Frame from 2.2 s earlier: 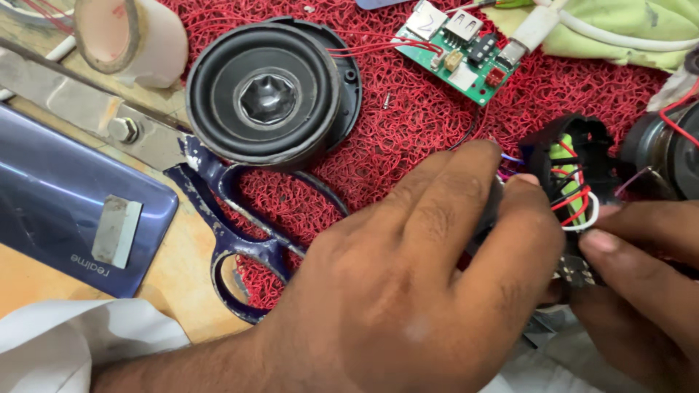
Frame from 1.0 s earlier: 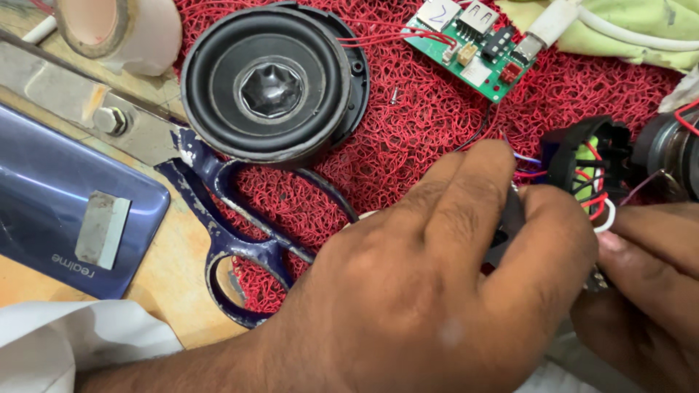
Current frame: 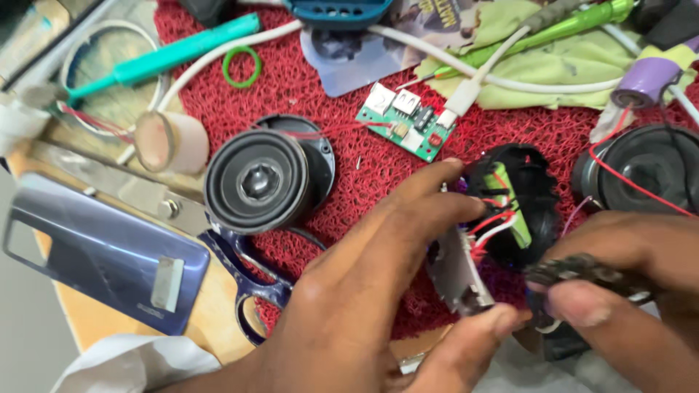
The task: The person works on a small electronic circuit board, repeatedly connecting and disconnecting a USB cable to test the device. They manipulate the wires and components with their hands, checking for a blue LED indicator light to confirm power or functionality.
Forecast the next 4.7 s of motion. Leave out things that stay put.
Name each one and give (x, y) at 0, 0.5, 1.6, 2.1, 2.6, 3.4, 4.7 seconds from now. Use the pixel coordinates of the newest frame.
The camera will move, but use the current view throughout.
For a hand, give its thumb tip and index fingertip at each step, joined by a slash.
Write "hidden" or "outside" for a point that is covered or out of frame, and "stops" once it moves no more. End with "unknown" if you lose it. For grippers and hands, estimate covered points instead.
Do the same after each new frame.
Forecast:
green circuit board with blue LED and white cover: (457, 267) (449, 252) (434, 239) (453, 238) (473, 254) (464, 236) (447, 264)
black speaker housing with green battery and wires: (511, 202) (511, 202) (486, 288) (489, 295) (496, 304) hidden (521, 226)
small black circuit board: (579, 273) (525, 263) (562, 177) stops
left hand: (500, 321)/(463, 208) (444, 271)/(470, 190) (431, 281)/(442, 212) (431, 286)/(434, 211) (415, 296)/(444, 225) (435, 262)/(432, 191) (420, 256)/(428, 252)
right hand: (564, 300)/(555, 278) (521, 288)/(508, 272) (513, 261)/(506, 230) (511, 260)/(507, 230) (504, 261)/(510, 242) (487, 237)/(496, 221) (483, 276)/(508, 266)

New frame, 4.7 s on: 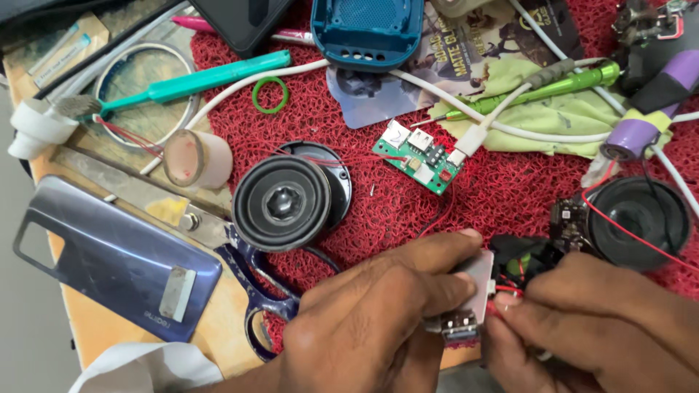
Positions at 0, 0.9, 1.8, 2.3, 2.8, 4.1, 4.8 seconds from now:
green circuit board with blue LED and white cover: (464, 297) (437, 289) (415, 278) (416, 282) (416, 282) (428, 315) (422, 317)
black speaker housing with green battery and wires: (522, 262) (529, 325) (516, 317) (512, 318) (506, 298) (484, 287) (472, 298)
left hand: (437, 288)/(449, 286) (473, 309)/(454, 289) (462, 288)/(434, 289) (459, 288)/(431, 290) (470, 297)/(444, 295) (463, 345)/(438, 310) (456, 333)/(432, 305)
right hand: (486, 306)/(511, 299) (482, 298)/(502, 279) (458, 323)/(500, 275) (462, 300)/(485, 275) (463, 315)/(498, 291) (468, 328)/(478, 302) (447, 327)/(467, 302)

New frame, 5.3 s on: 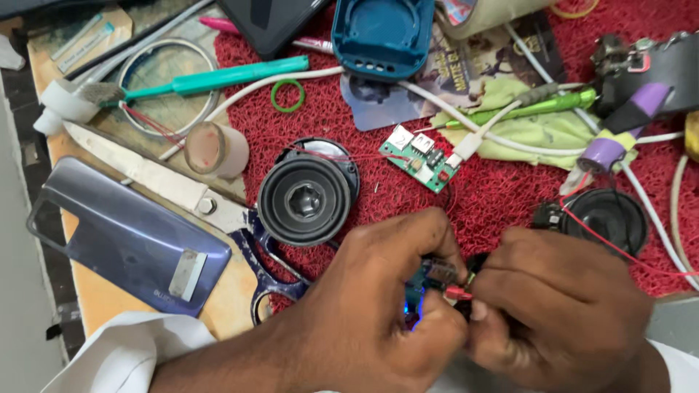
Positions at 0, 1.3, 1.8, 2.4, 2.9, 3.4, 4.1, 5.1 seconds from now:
green circuit board with blue LED and white cover: (426, 284) (427, 269) (431, 259) (432, 250) (447, 240) (435, 234) (426, 234) (421, 242)
black speaker housing with green battery and wires: (476, 278) (516, 280) (520, 283) (520, 273) (516, 278) (516, 279) (511, 278) (511, 276)
left hand: (441, 301)/(443, 274) (467, 283)/(452, 271) (468, 272)/(451, 273) (462, 260)/(460, 258) (439, 236)/(480, 220) (451, 244)/(480, 208) (438, 246)/(466, 173) (451, 255)/(460, 199)
right hand: (471, 289)/(483, 273) (477, 274)/(519, 247) (469, 276)/(512, 229) (479, 269)/(533, 209) (486, 261)/(535, 194) (488, 259)/(538, 197) (485, 255)/(533, 216) (466, 263)/(524, 211)

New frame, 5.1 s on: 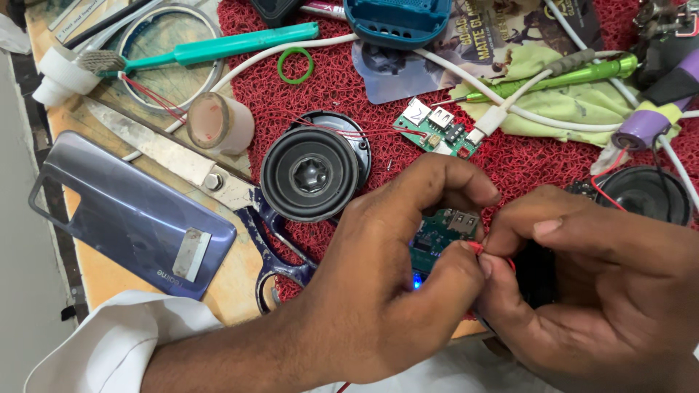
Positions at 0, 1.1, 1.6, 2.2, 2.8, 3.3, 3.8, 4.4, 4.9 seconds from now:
green circuit board with blue LED and white cover: (437, 240) (441, 251) (428, 243) (428, 242) (428, 251) (429, 244) (433, 242) (429, 237) (440, 261)
black speaker housing with green battery and wires: (533, 278) (533, 288) (506, 281) (492, 287) (498, 292) (494, 285) (504, 268) stops
left hand: (471, 255)/(482, 194) (474, 274)/(475, 189) (476, 264)/(457, 203) (476, 256)/(464, 203) (466, 267)/(452, 213) (471, 261)/(449, 215) (466, 256)/(462, 204) (465, 257)/(472, 194) (474, 280)/(493, 216)
right hand: (482, 262)/(552, 208) (458, 302)/(509, 224) (451, 280)/(472, 186) (444, 260)/(480, 163) (434, 277)/(502, 163) (442, 253)/(497, 162) (493, 282)/(529, 168) (558, 94)/(535, 29) (575, 95)/(572, 46)

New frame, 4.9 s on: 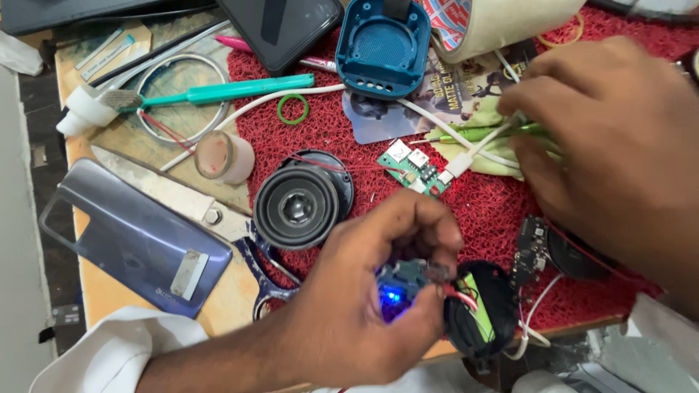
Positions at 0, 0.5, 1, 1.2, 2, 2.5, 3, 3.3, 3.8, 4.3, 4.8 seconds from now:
green circuit board with blue LED and white cover: (406, 284) (454, 274) (445, 285) (450, 273) (446, 268) (454, 270) hidden hidden hidden (443, 275) (439, 279)
left hand: (434, 301)/(450, 247) (439, 344)/(470, 316) (424, 332)/(461, 313) (441, 329)/(457, 307) (457, 316)/(465, 304) (447, 298)/(434, 285) (441, 289)/(431, 269) (434, 292)/(427, 271) (440, 290)/(427, 274) (437, 291)/(430, 272) (440, 288)/(436, 260)
right hand: (522, 151)/(514, 114) (532, 332)/(495, 294) (529, 332)/(500, 313) (523, 336)/(493, 313) (492, 334)/(479, 296) (470, 338)/(464, 299) (439, 329)/(451, 298) (436, 325)/(450, 297) (438, 321)/(454, 300) (459, 317)/(463, 293) (465, 301)/(474, 228)

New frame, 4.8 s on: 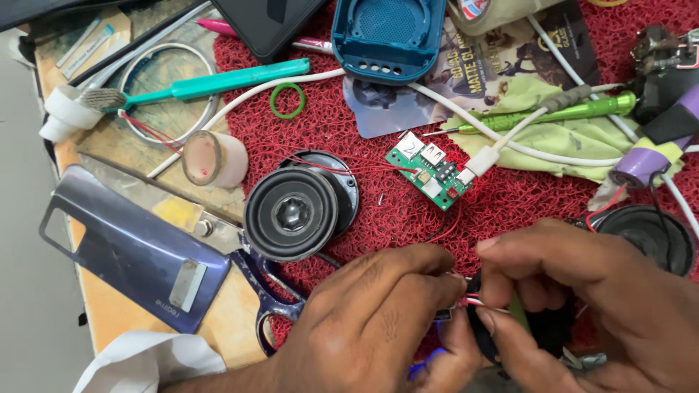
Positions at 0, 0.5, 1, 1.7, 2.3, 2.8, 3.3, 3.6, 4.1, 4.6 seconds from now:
green circuit board with blue LED and white cover: (450, 308) (451, 315) (452, 319) (448, 321) hidden hidden (414, 266) (423, 274) (416, 278) (407, 275)
left hand: (452, 316)/(447, 286) (441, 318)/(440, 283) (447, 324)/(436, 291) (442, 316)/(432, 288) (437, 308)/(424, 289) (436, 315)/(433, 286) (431, 281)/(433, 222) (436, 268)/(454, 217) (427, 288)/(452, 226) (418, 288)/(441, 218)
right hand: (486, 321)/(496, 239) (492, 333)/(476, 223) (486, 314)/(472, 221) (489, 308)/(468, 225) (493, 315)/(463, 231) (488, 319)/(473, 217) (494, 273)/(506, 189) (506, 268)/(513, 194) (504, 273)/(522, 195) (509, 275)/(538, 198)

